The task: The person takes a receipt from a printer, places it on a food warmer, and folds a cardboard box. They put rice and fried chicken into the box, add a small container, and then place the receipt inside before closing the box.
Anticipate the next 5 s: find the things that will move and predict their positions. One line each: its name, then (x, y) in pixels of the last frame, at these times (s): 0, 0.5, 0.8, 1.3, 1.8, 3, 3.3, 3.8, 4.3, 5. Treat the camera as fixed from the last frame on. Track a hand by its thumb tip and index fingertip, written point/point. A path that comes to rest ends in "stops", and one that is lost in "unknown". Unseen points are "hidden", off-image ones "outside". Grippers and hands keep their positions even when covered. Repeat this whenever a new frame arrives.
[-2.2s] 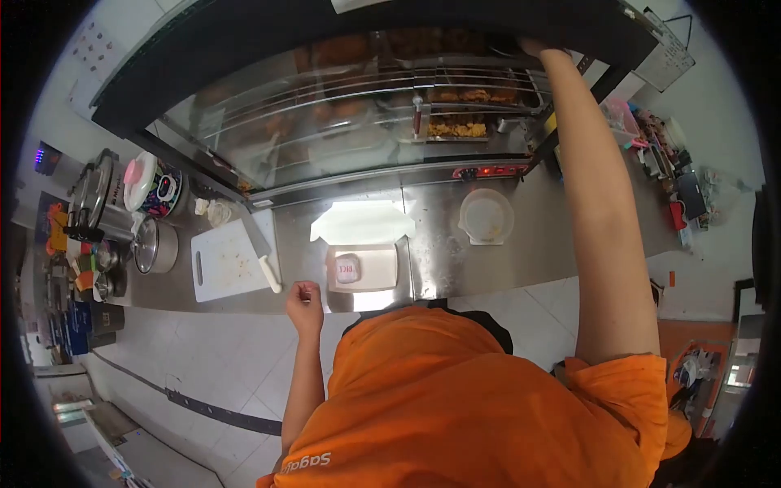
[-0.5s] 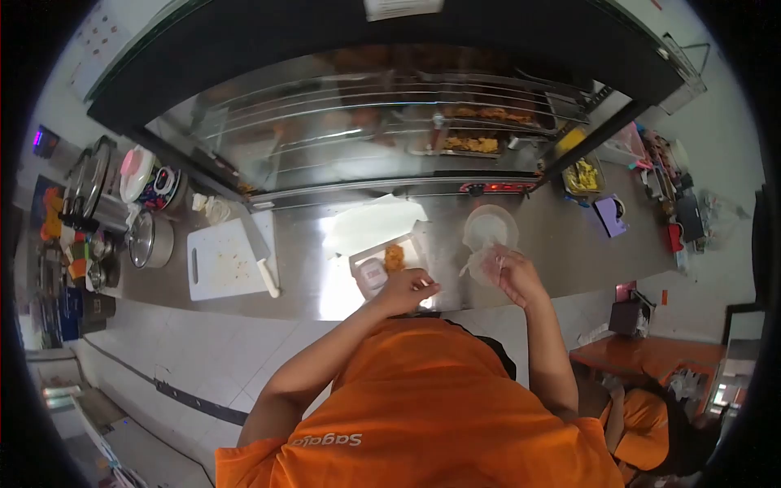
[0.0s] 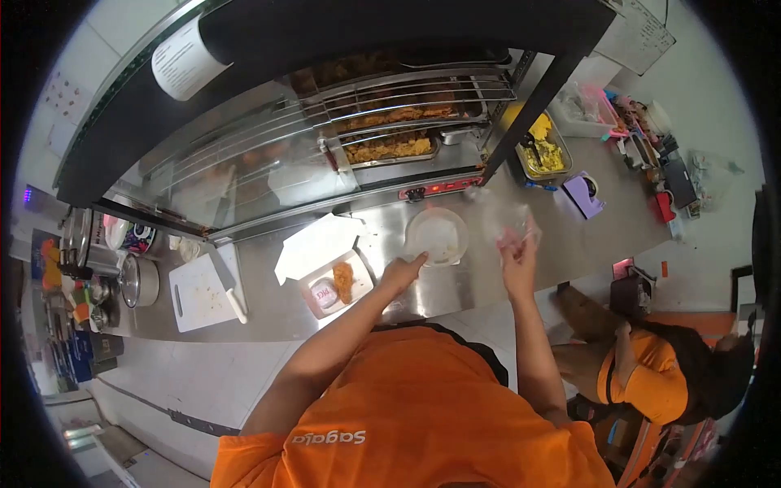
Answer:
cardboard takeaway box: (330, 273) (330, 273) (327, 273) (336, 271) (355, 285) (530, 241) stops
paper-wrapped rice portion: (323, 294) (323, 294) (321, 295) (327, 291) (341, 303) (504, 257) stops
fried chicken piece: (343, 281) (343, 281) (340, 275) (347, 277) (368, 294) (520, 255) stops
sliding glass warmer door: (250, 171) (250, 171) (250, 171) (281, 159) (404, 131) stops
short paper receipt: (188, 60) (188, 60) (188, 60) (188, 60) (188, 60) (529, 204) (538, 190) hidden hidden hidden
black serving scoop: hidden (528, 141) (528, 141) (528, 141) (528, 141) (528, 141) (529, 141) (543, 116) (534, 132) (527, 138)
left hand: (429, 257)/(413, 271) (421, 269)/(423, 278) (364, 290)/(360, 282) (305, 301)/(307, 301) (308, 316)/(313, 315) (527, 206)/(519, 177) (540, 193)/(534, 176) (533, 166)/(517, 157) (528, 166)/(519, 170) (528, 167)/(518, 171)
right hand: (496, 245)/(514, 221) (472, 225)/(462, 237) (405, 210)/(414, 205) (357, 151)/(371, 159) (383, 298)/(392, 289) (547, 246)/(545, 240) (550, 163)/(552, 163) (556, 128)/(555, 126) (547, 137)/(548, 138) (543, 152)/(541, 151)

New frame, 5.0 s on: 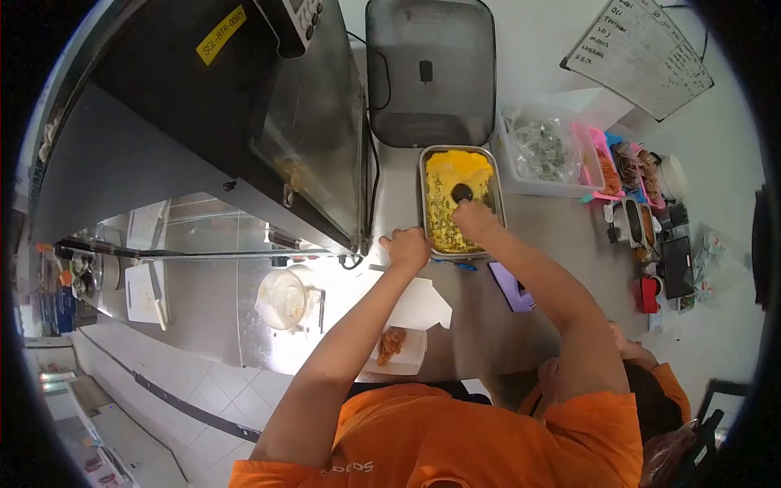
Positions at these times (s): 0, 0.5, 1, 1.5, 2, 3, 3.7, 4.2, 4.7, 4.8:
cardboard takeaway box: (404, 335) (404, 335) (404, 335) (404, 335) (404, 335) (404, 335) (404, 335) (399, 326) (531, 323) (531, 323)
paper-wrapped rice portion: (367, 343) (367, 343) (367, 343) (367, 343) (367, 343) (367, 343) (367, 343) (381, 331) (519, 341) (519, 341)
fried chicken piece: (390, 344) (390, 344) (390, 344) (390, 344) (390, 344) (390, 344) (390, 344) (403, 336) (534, 334) (534, 334)
short paper receipt: hidden hidden hidden hidden hidden (317, 369) (288, 374) (266, 368) (249, 363) (246, 362)
black serving scoop: (461, 193) (446, 237) (456, 226) (441, 238) (439, 222) (420, 335) (474, 243) (479, 209) stops
scrambled egg portion: hidden (443, 244) hidden hidden hidden (411, 344) (408, 358) (427, 341) (550, 325) (550, 325)
left hand: (432, 240)/(420, 242) (432, 241)/(421, 243) (431, 242)/(423, 245) (431, 245)/(423, 248) (430, 245)/(423, 247) (304, 362)/(314, 351) (268, 369)/(275, 355) (107, 353)/(112, 352) (157, 369)/(149, 356) (243, 370)/(233, 352)
right hand: (467, 218)/(467, 216) (466, 244)/(467, 244) (478, 239)/(475, 236) (453, 250)/(455, 254) (454, 240)/(452, 239) (431, 359)/(430, 354) (462, 289)/(466, 289) (399, 343)/(399, 333) (353, 399)/(356, 392) (366, 392)/(372, 386)

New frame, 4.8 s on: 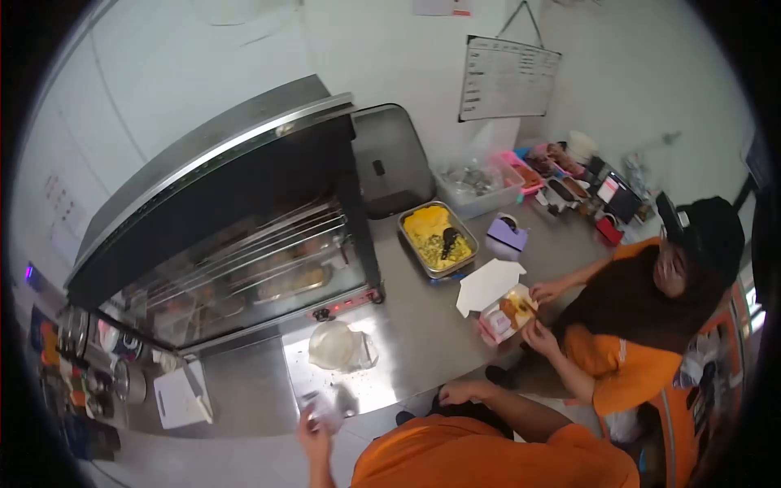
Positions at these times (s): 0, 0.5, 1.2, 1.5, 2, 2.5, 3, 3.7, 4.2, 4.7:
short paper receipt: (322, 412) (429, 337) (485, 319) (501, 311) (517, 318) (517, 318) (517, 318) (517, 318) hidden hidden
left hand: (322, 420)/(308, 405) (396, 331)/(409, 322) (458, 337)/(447, 319) (448, 350)/(439, 336) (371, 435)/(369, 442) (382, 447)/(376, 450) (477, 438)/(472, 435) (538, 451)/(534, 445) (613, 428)/(602, 426) (621, 437)/(606, 438)
right hand: (440, 405)/(442, 402) (493, 395)/(496, 390) (496, 322)/(491, 312) (506, 325)/(508, 315) (501, 367)/(503, 359) (517, 476)/(516, 479) outside outside outside (690, 439)/(693, 437)

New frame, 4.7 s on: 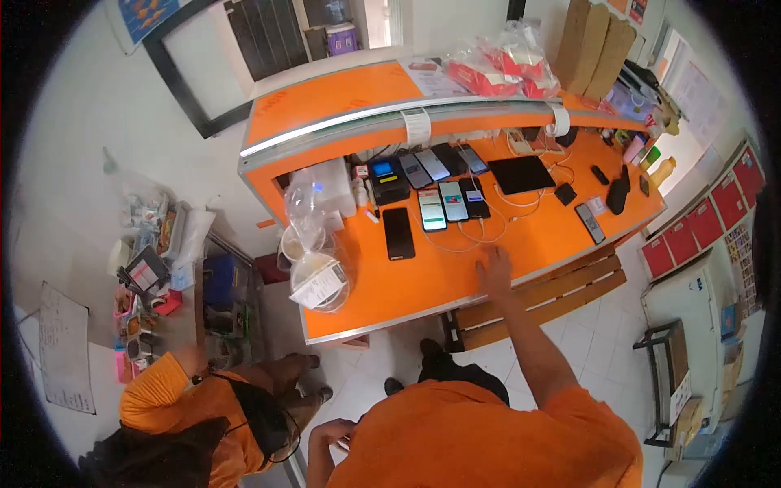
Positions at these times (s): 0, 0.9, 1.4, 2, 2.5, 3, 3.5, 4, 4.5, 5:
long printed receipt: hidden (337, 214) (337, 214) (332, 220) (345, 225) (358, 318) (336, 474) outside outside outside
left hand: (362, 427)/(363, 428) (386, 393)/(377, 393) (395, 431)/(398, 439) (408, 437)/(411, 441) (408, 446)/(410, 450) (374, 377)/(377, 375) (369, 464)/(326, 464) outside outside outside
right hand: (479, 262)/(484, 249) (437, 266)/(435, 249) (395, 288)/(392, 282) (330, 232)/(335, 230) (353, 234)/(360, 234) (376, 326)/(362, 323) (345, 454)/(334, 446) outside outside outside

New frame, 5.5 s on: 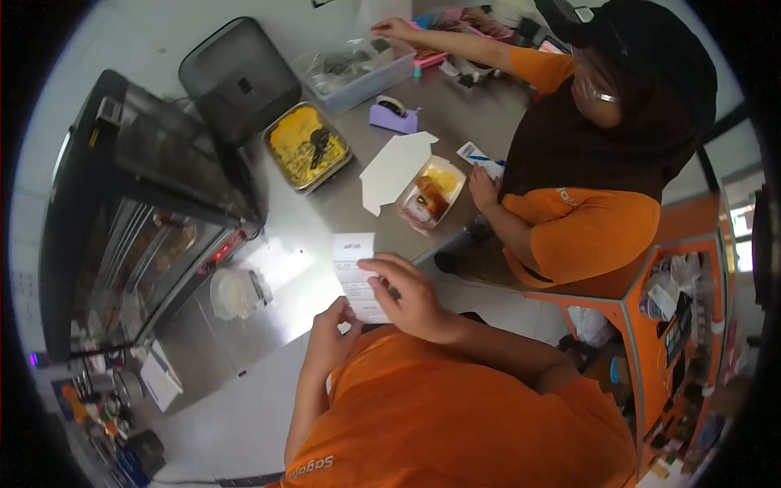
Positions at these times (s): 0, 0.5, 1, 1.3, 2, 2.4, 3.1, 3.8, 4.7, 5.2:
long printed receipt: (359, 276) (327, 246) (332, 232) (350, 233) (344, 225) (352, 243) (309, 243) (308, 237) stops
small torn receipt slip: hidden hidden hidden hidden hidden hidden (377, 249) (399, 219) (394, 246) (382, 256)
left hand: (358, 320)/(357, 308) (325, 278)/(322, 272) (319, 224)/(320, 223) (328, 234)/(328, 218) (332, 233)/(328, 219) (336, 242)/(302, 211) (295, 247)/(275, 232) (349, 230)/(337, 222) (372, 240)/(378, 225) (377, 265)/(379, 257)
right hand: (375, 278)/(365, 262) (346, 256)/(339, 235) (356, 266)/(353, 233) (365, 254)/(361, 234) (355, 255)/(341, 240) (358, 260)/(348, 252) (383, 249)/(383, 244) (403, 247)/(400, 218) (389, 253)/(389, 224) (386, 260)/(384, 237)

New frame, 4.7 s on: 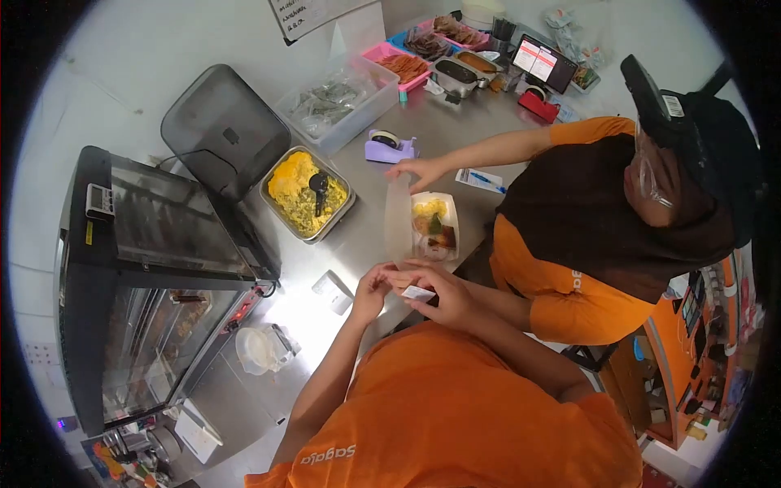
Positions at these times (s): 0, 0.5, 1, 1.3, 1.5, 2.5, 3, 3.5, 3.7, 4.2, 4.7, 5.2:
long printed receipt: (332, 292) (332, 292) (332, 292) (332, 292) (332, 292) (352, 304) (350, 300) (350, 301) (351, 301) (351, 301) (350, 302) (334, 306)
small torn receipt slip: (419, 294) (407, 302) (410, 302) (412, 297) (433, 263) (425, 276) (458, 227) (461, 229) (461, 230) (461, 233) hidden hidden
left hand: (392, 284)/(396, 268) (403, 310)/(403, 303) (403, 310)/(402, 307) (402, 307)/(400, 293) (398, 307)/(394, 288) (382, 320)/(377, 303) (367, 320)/(363, 301) (369, 321)/(366, 303) (370, 322)/(367, 303) (373, 321)/(368, 303) (374, 321)/(367, 306) (350, 311)/(338, 305)
right hand: (414, 301)/(411, 274) (412, 307)/(406, 286) (416, 303)/(415, 287) (425, 291)/(427, 286) (437, 269)/(440, 266) (430, 278)/(435, 277) (462, 227)/(464, 225) (459, 229)/(467, 229) (458, 229)/(468, 232) (460, 229)/(467, 230) (459, 252)/(465, 254) (415, 309)/(412, 294)

